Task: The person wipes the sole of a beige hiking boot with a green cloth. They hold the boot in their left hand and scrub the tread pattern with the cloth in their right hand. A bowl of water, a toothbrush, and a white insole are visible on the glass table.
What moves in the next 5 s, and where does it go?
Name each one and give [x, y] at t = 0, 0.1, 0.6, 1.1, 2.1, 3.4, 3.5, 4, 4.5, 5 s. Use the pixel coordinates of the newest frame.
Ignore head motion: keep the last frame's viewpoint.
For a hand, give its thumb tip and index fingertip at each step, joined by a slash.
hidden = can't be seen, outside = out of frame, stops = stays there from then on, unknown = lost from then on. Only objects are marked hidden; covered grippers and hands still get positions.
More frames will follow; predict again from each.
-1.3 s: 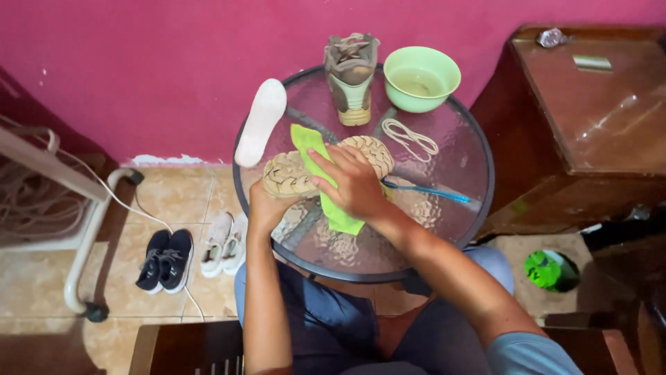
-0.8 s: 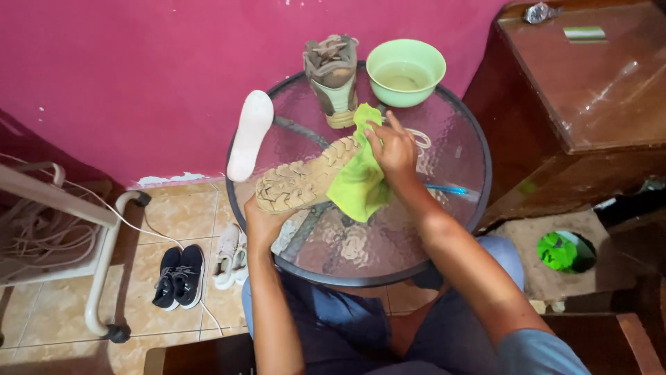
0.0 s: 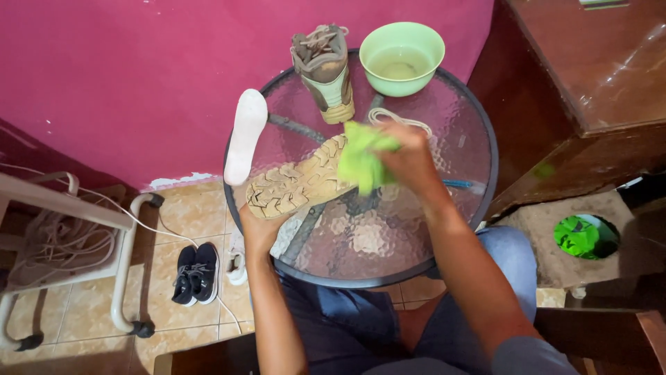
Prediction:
beige hiking boot: [307, 179] [310, 177] [313, 180] [308, 182] [307, 192] [324, 185] [325, 187] [324, 188] [319, 190] [320, 193]
green cloth: [366, 156] [384, 115] [307, 169] [359, 127] [363, 132] [246, 212] [247, 205] [259, 224] [262, 202] [264, 208]
left hand: [303, 208]/[280, 185] [302, 208]/[281, 186] [303, 211]/[284, 188] [302, 209]/[282, 187] [298, 214]/[281, 193] [295, 216]/[279, 202] stops
right hand: [369, 147]/[379, 138] [390, 119]/[405, 122] [309, 206]/[309, 191] [358, 143]/[362, 137] [332, 170]/[341, 161] [246, 217]/[257, 196] [247, 203]/[260, 192] [262, 234]/[248, 198] [260, 204]/[257, 191] [268, 201]/[265, 188]

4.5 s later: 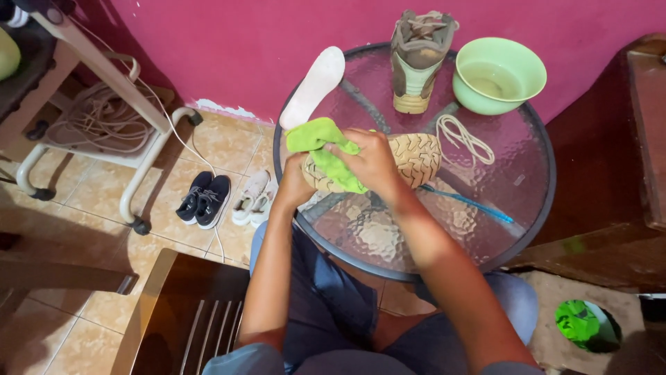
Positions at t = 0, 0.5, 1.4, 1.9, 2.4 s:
green cloth: [325, 151] [321, 159] [362, 155] [597, 126] [539, 136]
left hand: [342, 176]/[336, 161] [340, 174]/[335, 163] [333, 176]/[328, 168] [334, 172]/[328, 151] [325, 192]/[329, 148]
right hand: [321, 152]/[324, 139] [327, 154]/[330, 140] [384, 165]/[380, 140] [621, 142]/[635, 140] [525, 132]/[542, 138]

